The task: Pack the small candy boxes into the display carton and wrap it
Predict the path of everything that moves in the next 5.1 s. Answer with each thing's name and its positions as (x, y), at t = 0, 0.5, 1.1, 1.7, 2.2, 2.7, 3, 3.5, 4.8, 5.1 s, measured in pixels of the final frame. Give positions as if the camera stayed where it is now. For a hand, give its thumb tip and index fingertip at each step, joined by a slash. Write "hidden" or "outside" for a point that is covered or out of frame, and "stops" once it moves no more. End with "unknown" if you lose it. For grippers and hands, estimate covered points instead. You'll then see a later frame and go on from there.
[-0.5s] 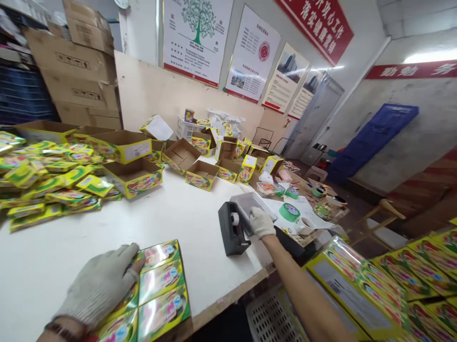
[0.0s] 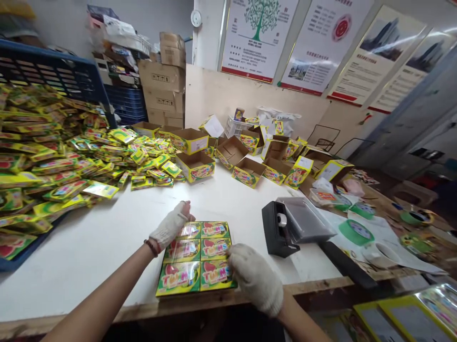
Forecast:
yellow-green display carton filled with candy boxes: (198, 256) (200, 258) (199, 258) (199, 255) (197, 255) (197, 254) (196, 255) (199, 254) (213, 230) (215, 226)
clear plastic cover: (199, 251) (200, 254) (199, 256) (200, 253) (198, 253) (197, 253) (196, 254) (200, 252) (213, 228) (216, 224)
left hand: (192, 208)/(192, 207) (176, 222)/(176, 224) (180, 229)/(185, 225) (229, 255)/(231, 232) (231, 260)/(232, 235) (231, 259)/(232, 234) (231, 258)/(232, 234) (234, 265)/(233, 234) (204, 266)/(218, 252) (210, 257)/(223, 245)
right hand: (234, 263)/(224, 263) (223, 224)/(220, 213) (226, 226)/(223, 226) (235, 275)/(231, 270) (279, 252)/(272, 249) (293, 237)/(292, 244) (292, 253)/(293, 265) (251, 250)/(256, 260) (296, 234)/(292, 241) (294, 244)/(293, 249)

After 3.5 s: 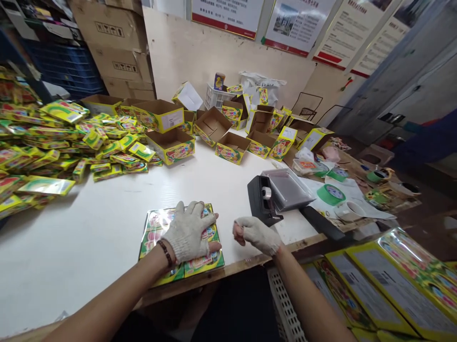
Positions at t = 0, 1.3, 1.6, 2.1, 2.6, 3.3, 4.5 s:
yellow-green display carton filled with candy boxes: (181, 242) (194, 216) (197, 211) (197, 211) (197, 214) (199, 212) (207, 207)
clear plastic cover: (181, 240) (195, 214) (197, 209) (197, 208) (197, 211) (199, 209) (207, 203)
left hand: (219, 247)/(217, 216) (187, 253)/(202, 237) (194, 243)/(206, 228) (186, 243)/(202, 238) (185, 246)/(200, 235) (203, 235)/(202, 237) (193, 238)/(205, 230)
right hand: (235, 231)/(241, 238) (279, 207)/(275, 213) (277, 217)/(276, 221) (268, 225)/(271, 232) (206, 238)/(209, 249) (210, 233)/(211, 241) (275, 211)/(272, 215)

